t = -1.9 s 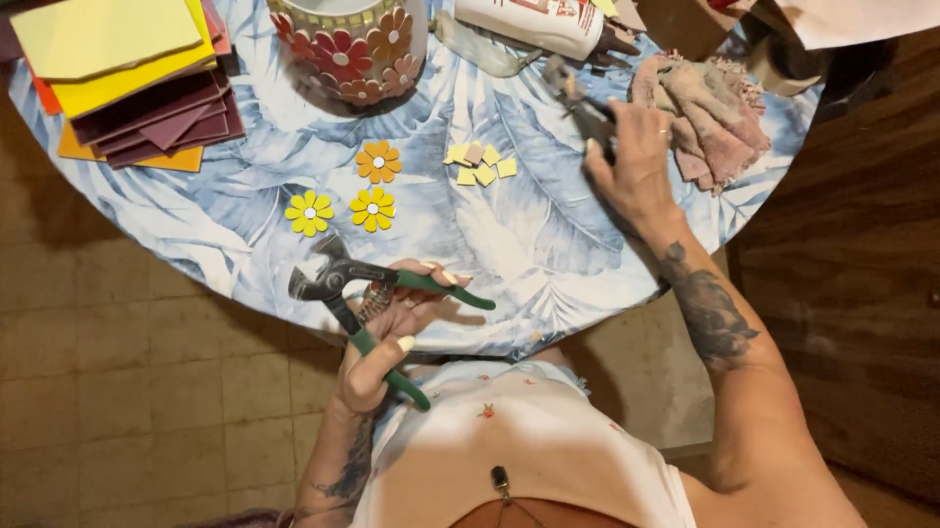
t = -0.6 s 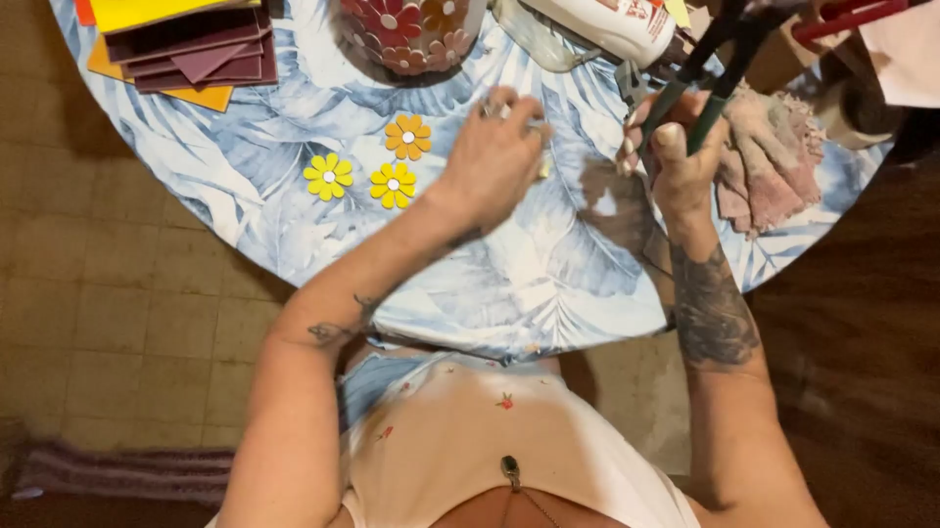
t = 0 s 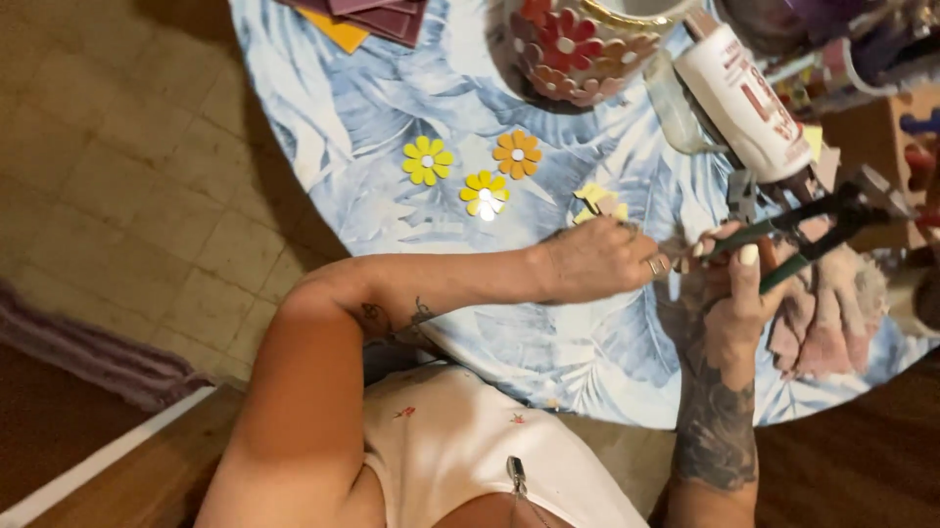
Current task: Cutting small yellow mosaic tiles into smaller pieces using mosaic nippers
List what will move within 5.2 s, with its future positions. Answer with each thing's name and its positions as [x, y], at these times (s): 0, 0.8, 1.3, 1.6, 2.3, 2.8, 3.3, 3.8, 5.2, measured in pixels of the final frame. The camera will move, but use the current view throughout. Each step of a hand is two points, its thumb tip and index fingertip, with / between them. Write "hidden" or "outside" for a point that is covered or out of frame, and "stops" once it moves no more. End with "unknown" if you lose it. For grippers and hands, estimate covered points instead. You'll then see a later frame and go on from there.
green-handled mosaic nippers: [801, 235] [786, 226] [770, 219] [722, 226] [693, 244] [699, 242] [696, 244] [693, 245] [682, 248]
small pale yellow tile: hidden [651, 205] [653, 194] [649, 194] [657, 197] [668, 199] [667, 199] [668, 205] [669, 218]
left hand: [641, 252]/[651, 259] [645, 198]/[647, 191] [645, 188]/[646, 170] [646, 188]/[655, 169] [655, 198]/[667, 179] [659, 193]/[667, 181] [659, 200]/[669, 182] [662, 206]/[676, 186] [664, 215]/[675, 204]
right hand: [744, 247]/[722, 231] [720, 249]/[706, 232] [731, 249]/[718, 237] [703, 256]/[710, 231] [710, 266]/[722, 247] [717, 267]/[728, 247] [711, 269]/[725, 246] [707, 267]/[722, 246] [702, 270]/[714, 257]

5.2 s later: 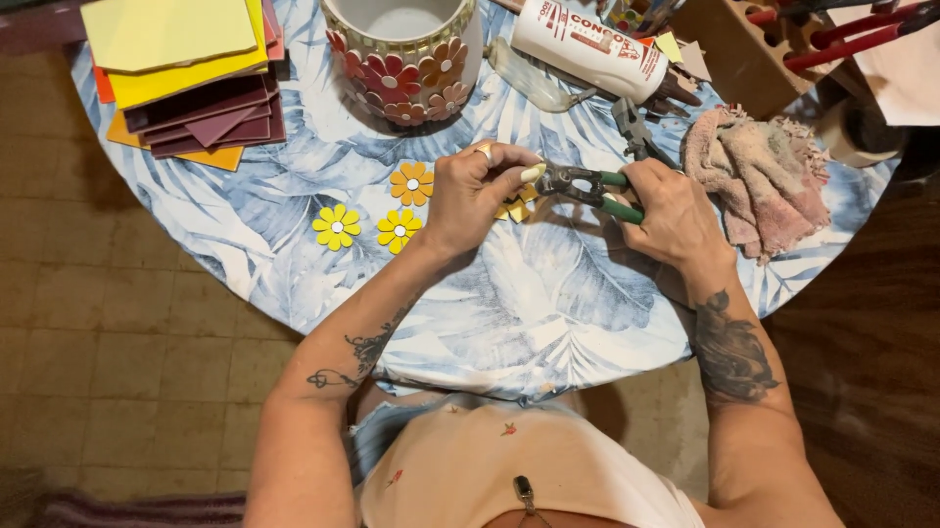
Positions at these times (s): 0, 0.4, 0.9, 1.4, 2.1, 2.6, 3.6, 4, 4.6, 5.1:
green-handled mosaic nippers: [589, 189] [615, 192] [689, 261] [640, 283] [591, 218] stops
small pale yellow tile: [538, 172] [563, 176] [653, 225] [593, 252] [539, 203] [541, 206] [546, 205] [543, 204] stops
bunch of small yellow tile squares: [515, 205] [515, 205] [515, 205] [506, 158] [506, 150] stops
left hand: [532, 171]/[535, 157] [552, 175]/[557, 163] [535, 356]/[569, 294] [549, 255]/[563, 198] [534, 203]/[544, 185] [545, 208]/[546, 189] [543, 205]/[545, 192] [538, 204]/[540, 191] stops
right hand: [614, 200]/[621, 183] [637, 209]/[648, 185] [698, 286]/[700, 257] [655, 297]/[661, 284] [612, 227]/[622, 210] [613, 232]/[620, 208] [615, 233]/[621, 215] [612, 231]/[624, 219] [612, 223]/[619, 211] [604, 227]/[615, 199]

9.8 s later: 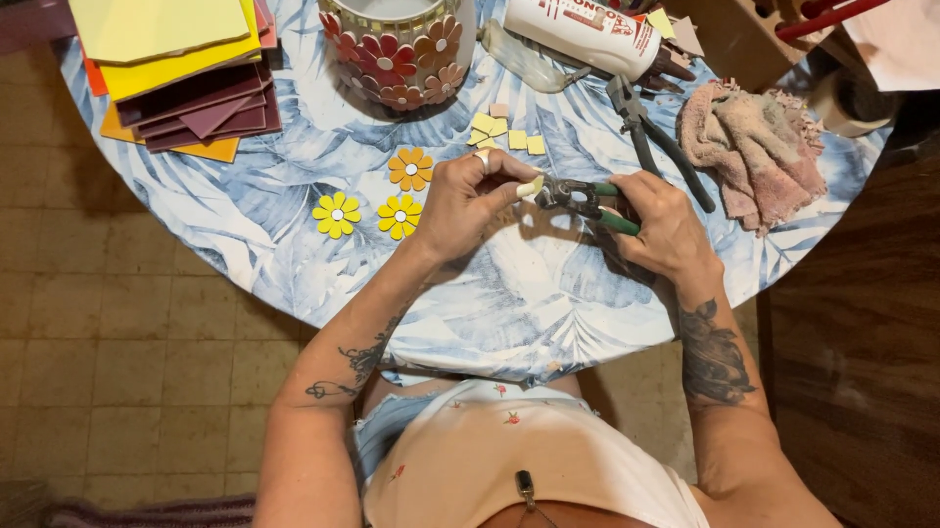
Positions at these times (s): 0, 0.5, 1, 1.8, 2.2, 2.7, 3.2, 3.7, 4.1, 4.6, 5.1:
right hand: [597, 209]/[604, 184] [602, 209]/[607, 190] [602, 212]/[609, 189] [613, 208]/[616, 206] [604, 210]/[608, 187] [602, 213]/[609, 187] [603, 212]/[608, 192] [603, 215]/[607, 203] [602, 216]/[609, 207] [601, 210]/[604, 195] [615, 210]/[622, 214]

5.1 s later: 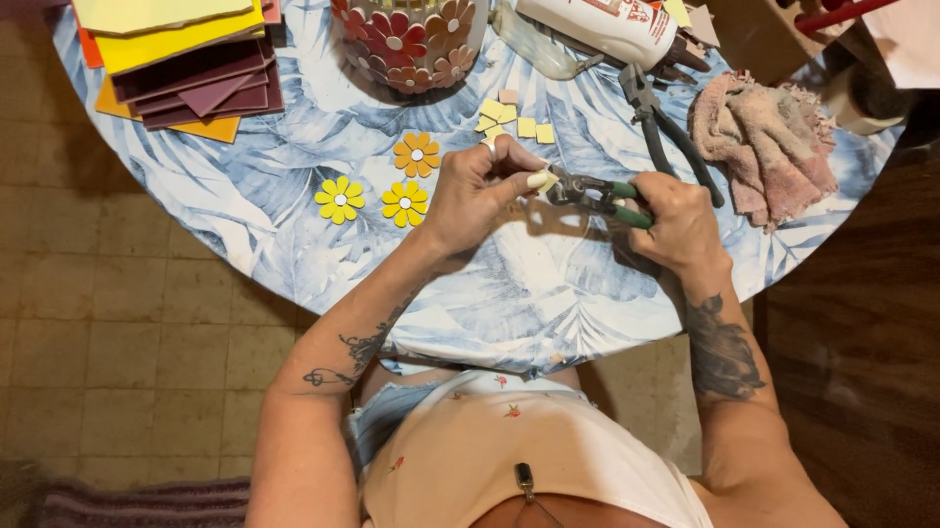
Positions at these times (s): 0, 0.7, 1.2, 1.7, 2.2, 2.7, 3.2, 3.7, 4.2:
left hand: [544, 180]/[546, 167] [540, 174]/[546, 163] [539, 174]/[546, 166] [541, 171]/[546, 161] [541, 176]/[539, 192] stops
right hand: [625, 202]/[631, 207] [612, 201]/[618, 177] [613, 202]/[616, 179] [612, 204]/[615, 184] [611, 207]/[614, 186] [610, 206]/[615, 183] [612, 207]/[615, 183] [614, 209]/[619, 194] [614, 207]/[614, 194]

